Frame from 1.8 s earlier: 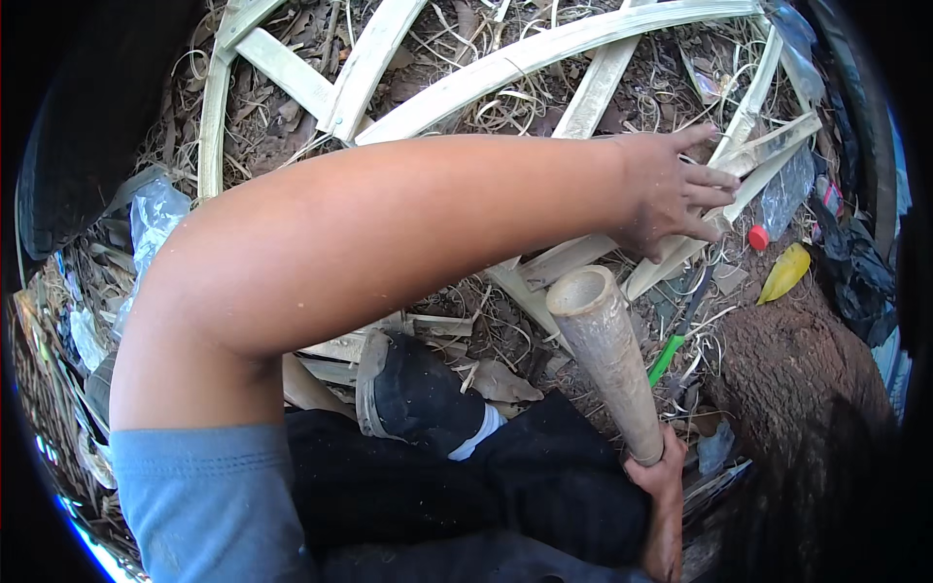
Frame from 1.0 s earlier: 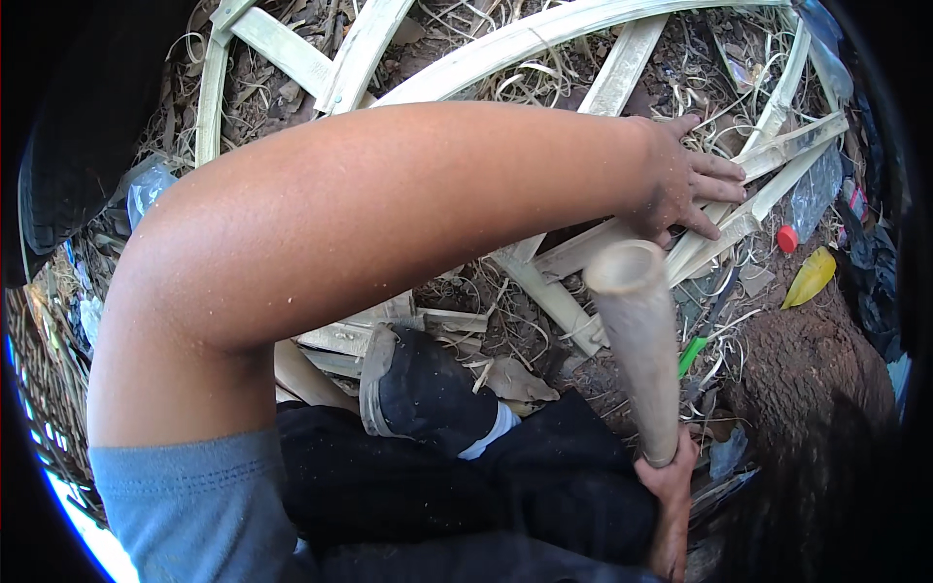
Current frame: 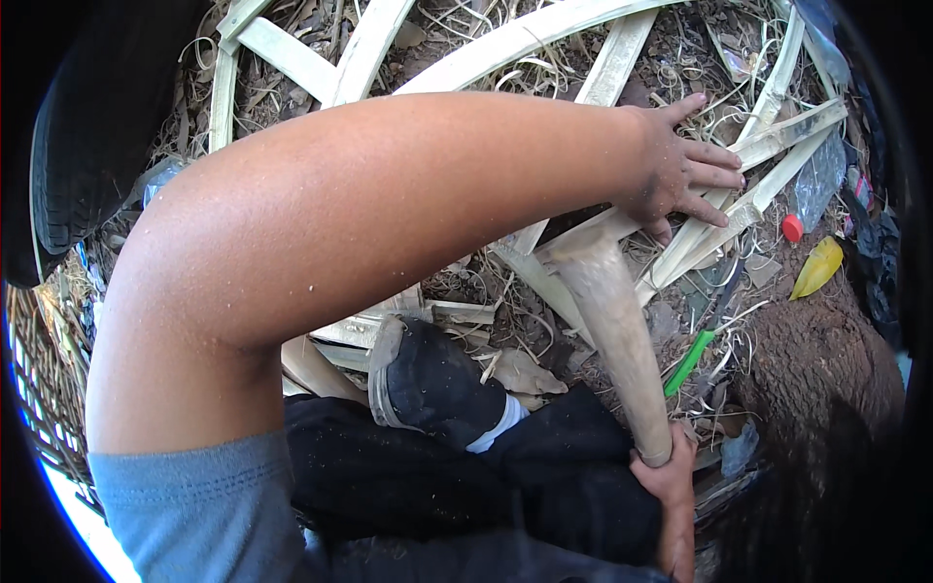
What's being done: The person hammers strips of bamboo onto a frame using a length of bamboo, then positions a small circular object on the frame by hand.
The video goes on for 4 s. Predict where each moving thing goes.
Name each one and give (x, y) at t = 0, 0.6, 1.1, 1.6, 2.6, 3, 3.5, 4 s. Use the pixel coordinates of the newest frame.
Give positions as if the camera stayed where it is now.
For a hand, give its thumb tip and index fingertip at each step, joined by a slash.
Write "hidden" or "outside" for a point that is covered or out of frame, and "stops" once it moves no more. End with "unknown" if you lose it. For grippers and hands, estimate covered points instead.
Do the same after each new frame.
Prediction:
thick bamboo pole: (621, 343) (628, 337) (650, 367) (738, 369) (732, 355) (712, 359) (650, 348) (732, 339)

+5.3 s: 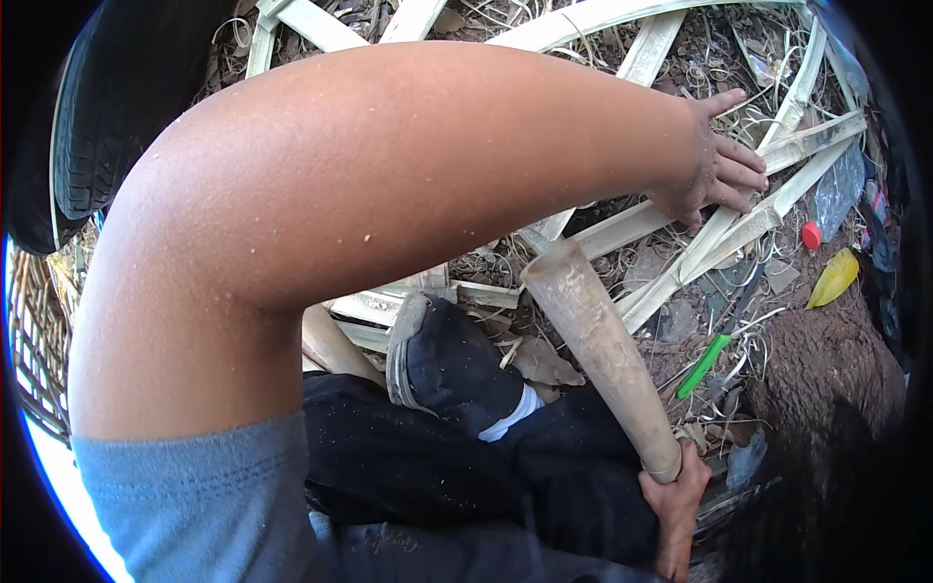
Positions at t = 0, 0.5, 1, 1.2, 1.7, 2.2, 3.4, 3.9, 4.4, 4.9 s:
thick bamboo pole: (609, 357) (597, 359) (569, 373) (546, 393) (497, 435) (573, 365) (618, 344) (608, 349) (584, 365) (718, 336)

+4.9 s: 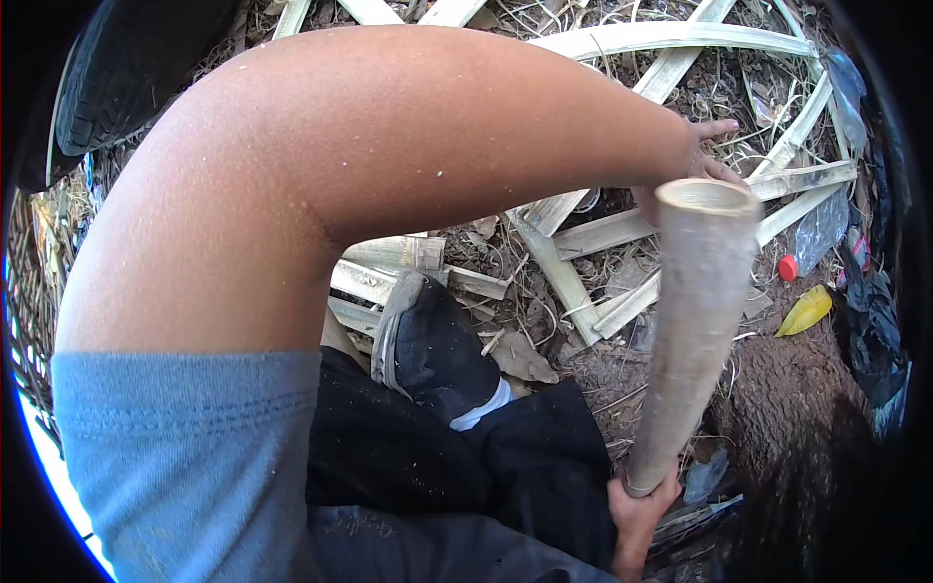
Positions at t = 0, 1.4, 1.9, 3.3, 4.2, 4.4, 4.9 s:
thick bamboo pole: (688, 353) (745, 391) (624, 357) (598, 342) (605, 325) (655, 344) (586, 339)
left hand: (671, 229)/(728, 228) (686, 243)/(742, 228) unknown
right hand: (615, 475)/(650, 451) (617, 478)/(643, 461) (612, 466)/(637, 436) (620, 450)/(643, 425) (626, 448)/(653, 422) (618, 454)/(643, 425) (622, 455)/(663, 419)

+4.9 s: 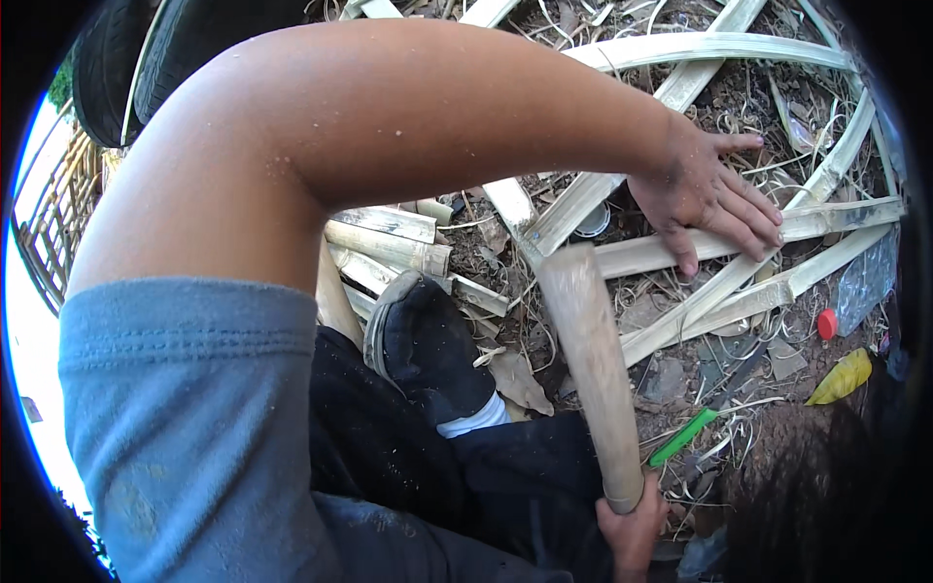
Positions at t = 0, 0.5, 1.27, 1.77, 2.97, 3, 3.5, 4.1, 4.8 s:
thick bamboo pole: (604, 379) (648, 370) (619, 374) (675, 366) (637, 378) (607, 384) (634, 377) (552, 408) (536, 400)
right hand: (613, 508)/(667, 478) (612, 512)/(668, 485) (601, 499)/(642, 466) (604, 500)/(645, 465) (602, 503)/(636, 474) (597, 504)/(628, 473) (605, 490)/(646, 456) (584, 501)/(631, 473) (602, 505)/(639, 478)

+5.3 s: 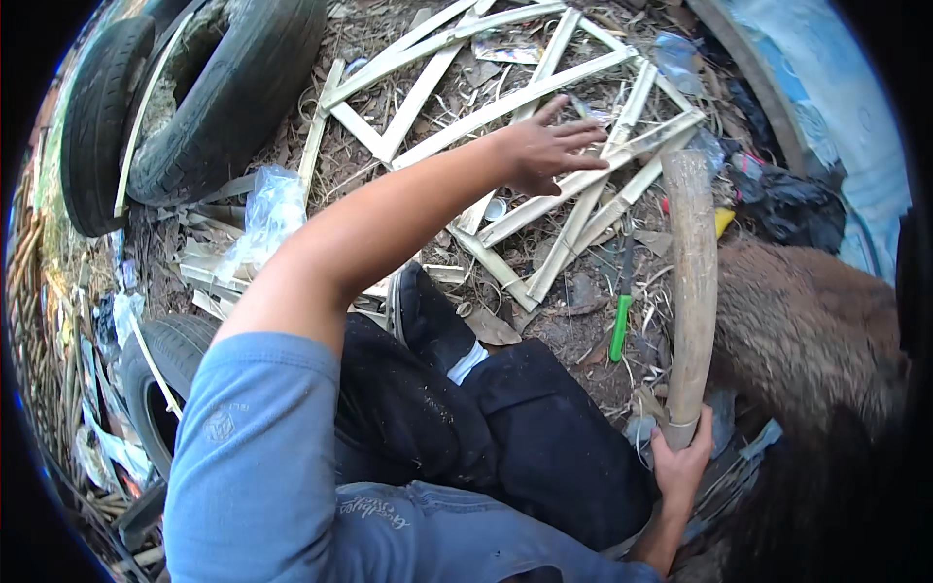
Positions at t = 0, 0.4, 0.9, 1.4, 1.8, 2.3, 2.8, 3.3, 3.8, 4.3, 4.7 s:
thick bamboo pole: (694, 299) (765, 457) (697, 520) (633, 389) (638, 375) (642, 374) (640, 376) stops
left hand: (558, 188)/(606, 165) (341, 323)/(312, 251) (353, 442)/(321, 389) (426, 329)/(420, 295) (474, 246)/(464, 222) (482, 240)/(475, 232) (481, 244)/(473, 240) (480, 246)/(473, 241) (482, 247)/(475, 243) (483, 247)/(475, 240) (474, 249)/(455, 219)
right hand: (657, 428)/(687, 405) (636, 534)/(677, 526) (564, 571)/(600, 542) (572, 478)/(589, 450) (580, 479)/(595, 450) (591, 470)/(608, 441) (590, 467)/(606, 438) (591, 466)/(607, 441) (586, 464)/(602, 438) stops

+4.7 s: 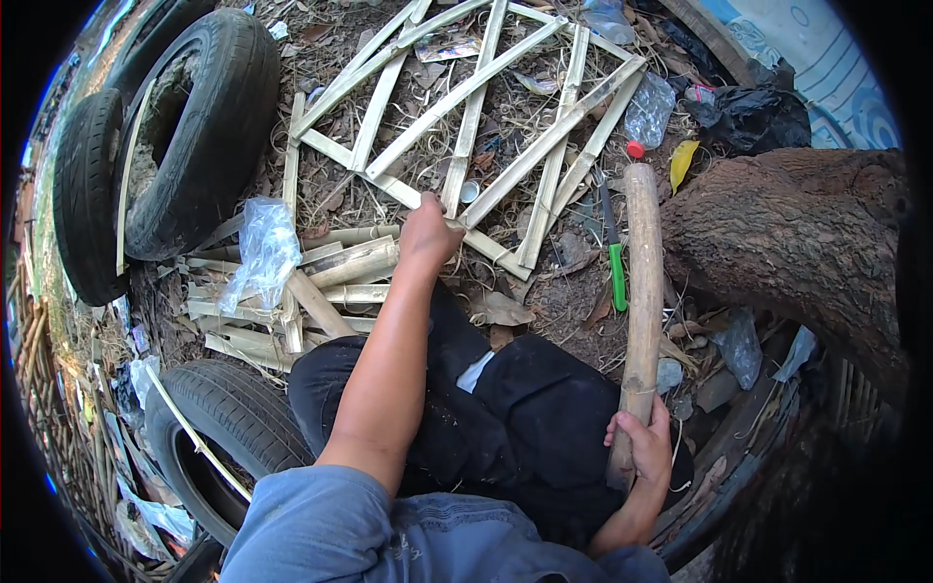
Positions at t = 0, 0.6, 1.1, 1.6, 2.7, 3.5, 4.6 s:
thick bamboo pole: (644, 321) (644, 321) (644, 287) (589, 267) (642, 292) (563, 249) (561, 273)
left hand: (460, 232)/(436, 209) (493, 241)/(462, 236) (515, 225)/(512, 217) (526, 256)/(516, 224) (533, 262)/(519, 262) (496, 224)/(488, 215) (482, 236)/(482, 219)
right hand: (619, 411)/(629, 386) (620, 407)/(630, 383) (613, 421)/(632, 381) (628, 392)/(642, 350) (638, 430)/(660, 390) (601, 342)/(609, 311) (615, 350)/(620, 322)

